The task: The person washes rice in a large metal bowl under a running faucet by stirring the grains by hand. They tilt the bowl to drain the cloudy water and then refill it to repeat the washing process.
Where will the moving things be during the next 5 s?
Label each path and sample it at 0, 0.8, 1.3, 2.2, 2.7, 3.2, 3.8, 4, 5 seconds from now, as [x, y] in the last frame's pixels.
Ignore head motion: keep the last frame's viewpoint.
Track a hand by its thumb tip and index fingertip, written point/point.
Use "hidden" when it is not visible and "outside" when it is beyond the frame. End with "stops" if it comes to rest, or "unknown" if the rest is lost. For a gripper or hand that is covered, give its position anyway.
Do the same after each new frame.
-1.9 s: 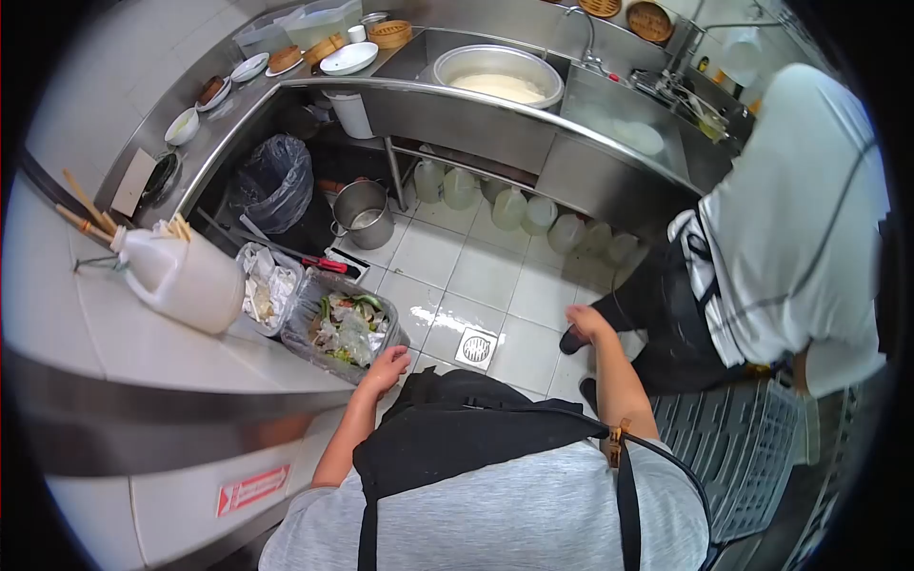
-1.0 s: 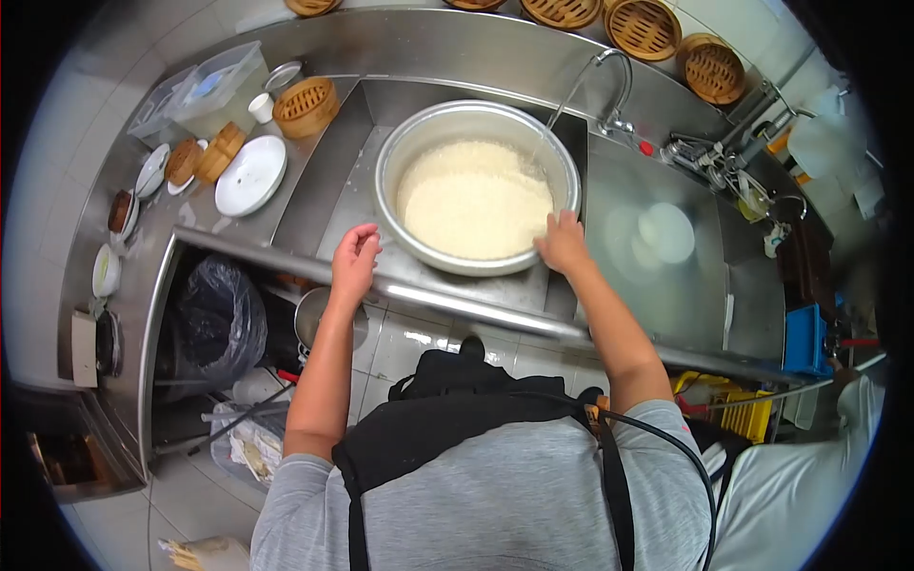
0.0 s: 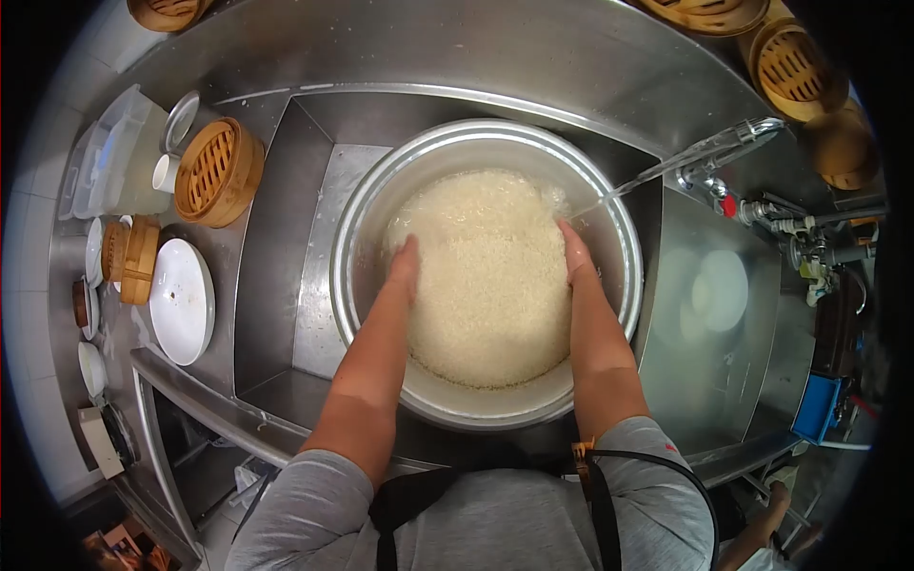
large metal bowl of rice: [486, 274] [486, 274] [486, 274] [486, 274] [486, 274] [486, 274] [539, 334] [536, 337] [515, 358]
left hand: [412, 238]/[416, 248] [423, 273]/[396, 258] [422, 273]/[397, 257] [452, 267]/[451, 280] [446, 285]/[452, 276] [459, 308]/[461, 288] [479, 416]/[471, 408] [470, 419]/[465, 412] [529, 475]/[523, 457]
right hand: [555, 223]/[545, 224] [494, 222]/[507, 209] [550, 283]/[558, 283] [487, 280]/[481, 278] [496, 300]/[495, 285] [553, 418]/[570, 402] [542, 521]/[540, 520] [523, 526]/[522, 526] [516, 537]/[513, 536]

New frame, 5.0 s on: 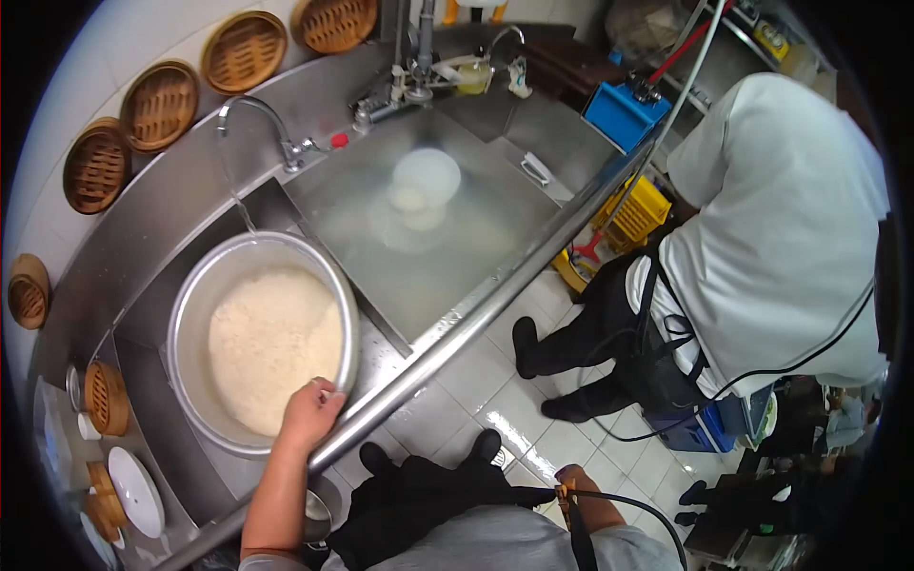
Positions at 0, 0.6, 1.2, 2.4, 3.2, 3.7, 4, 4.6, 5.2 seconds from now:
large metal bowl of rice: [263, 343] [250, 351] [242, 347] [234, 336] [241, 342] [242, 341] [251, 342] [241, 341] [241, 346]
left hand: [334, 395]/[322, 390] [211, 402]/[206, 397] [179, 400]/[178, 395] [167, 364]/[166, 360] stops
right hand: [555, 475]/[555, 477] [453, 337]/[454, 334] [313, 301]/[333, 307] [306, 311]/[312, 317] [235, 359]/[240, 355] [311, 317]/[317, 321] [260, 394]/[252, 375] [245, 333]/[248, 320] [281, 357]/[288, 367]

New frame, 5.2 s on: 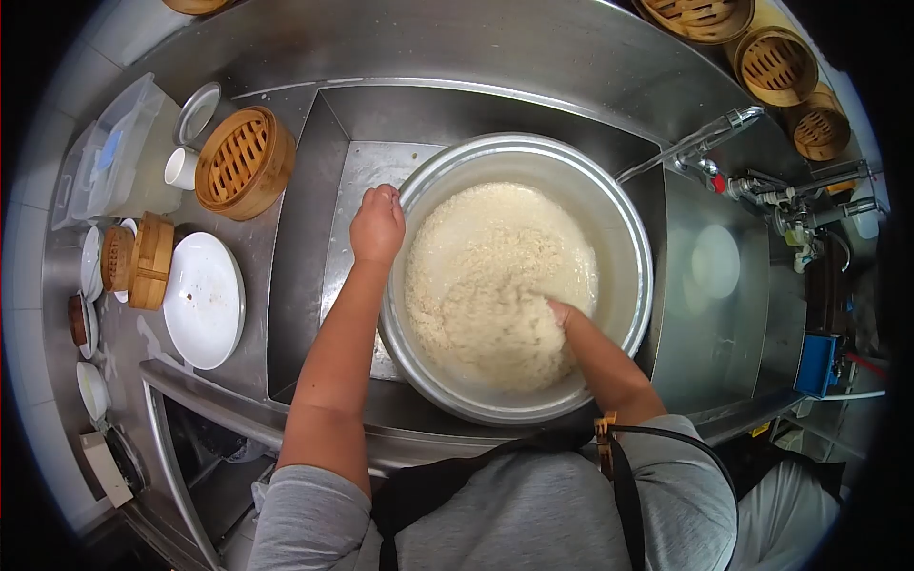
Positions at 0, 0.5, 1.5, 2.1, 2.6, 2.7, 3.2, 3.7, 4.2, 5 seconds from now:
right hand: [517, 301]/[505, 305] [439, 261]/[440, 254] [507, 280]/[513, 265] [474, 328]/[465, 305] [441, 245]/[444, 236] [469, 216]/[474, 208] [536, 283]/[529, 289] [484, 347]/[478, 332] [466, 233]/[471, 231] [476, 285]/[460, 288]

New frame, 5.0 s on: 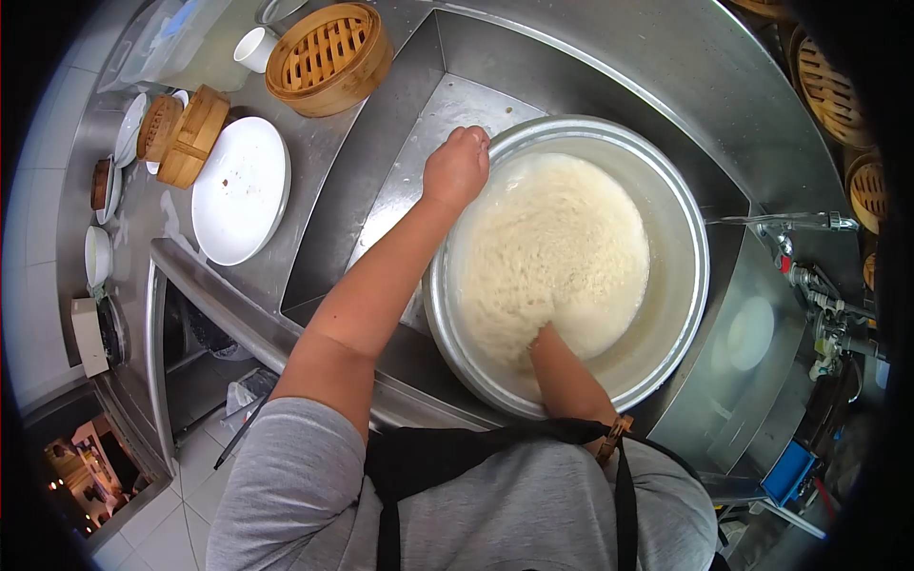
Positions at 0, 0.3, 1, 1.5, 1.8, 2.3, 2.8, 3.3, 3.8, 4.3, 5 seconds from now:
large metal bowl of rice: [566, 268] [570, 267] [590, 283] [602, 271] [600, 274] [619, 288] [616, 270] stops
left hand: [482, 146]/[483, 145] [488, 140]/[487, 138] [429, 271]/[430, 302] [455, 244]/[439, 258] [453, 245]/[435, 254] [513, 175]/[511, 143] [506, 192]/[486, 178] [609, 206]/[594, 204] [528, 216]/[497, 224] [562, 183]/[550, 155] [542, 231]/[533, 242]
right hand: [532, 263]/[512, 259] [544, 204]/[548, 201] [569, 292]/[584, 268] [626, 238]/[621, 233] [782, 236]/[760, 247] [642, 270]/[650, 262] [665, 252]/[646, 247] [627, 210]/[619, 206] [628, 256]/[617, 258] [585, 194]/[585, 179] [624, 250]/[609, 252]

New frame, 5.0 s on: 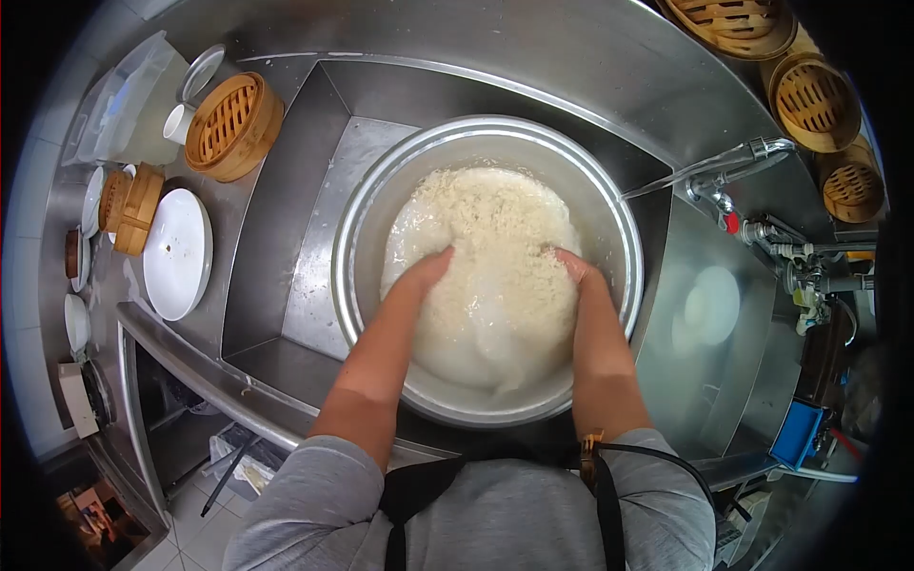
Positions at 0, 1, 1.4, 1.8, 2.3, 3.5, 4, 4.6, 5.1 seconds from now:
large metal bowl of rice: [487, 270] [487, 270] [487, 270] [499, 279] [486, 262] [453, 270] [452, 265] [463, 264] [462, 256]
left hand: [455, 250]/[454, 263] [481, 317]/[468, 297] [397, 299]/[385, 276] [352, 292]/[340, 299] [355, 227]/[344, 241] [346, 225]/[344, 238] [337, 222]/[346, 233] [335, 220]/[347, 227] [357, 227]/[351, 233]
right hand: [542, 251]/[530, 257] [541, 261]/[540, 252] [553, 260]/[546, 241] [536, 246]/[545, 226] [552, 212]/[558, 215] [470, 259]/[490, 254] [368, 232]/[362, 200] [380, 309]/[380, 289] [444, 225]/[459, 220]

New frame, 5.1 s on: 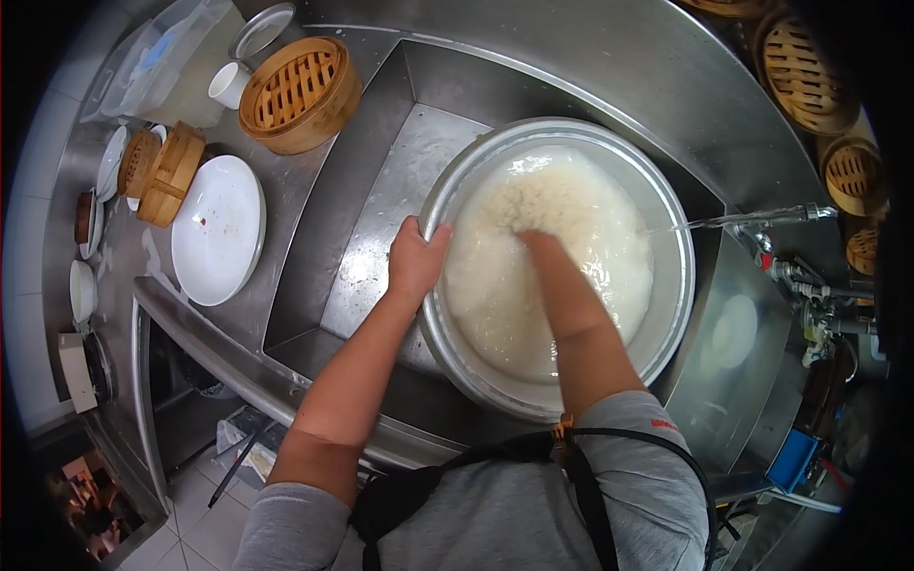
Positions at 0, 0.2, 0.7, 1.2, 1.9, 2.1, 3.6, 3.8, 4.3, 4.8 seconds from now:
large metal bowl of rice: [556, 270] [552, 270] [545, 277] stops
right hand: [509, 230]/[521, 226] [578, 218]/[587, 225] [524, 271]/[510, 271] [545, 254]/[542, 236] [519, 264]/[509, 263] [476, 292]/[485, 279] [505, 219]/[510, 212] [479, 234]/[482, 229] [519, 331]/[513, 325] [599, 236]/[592, 229]

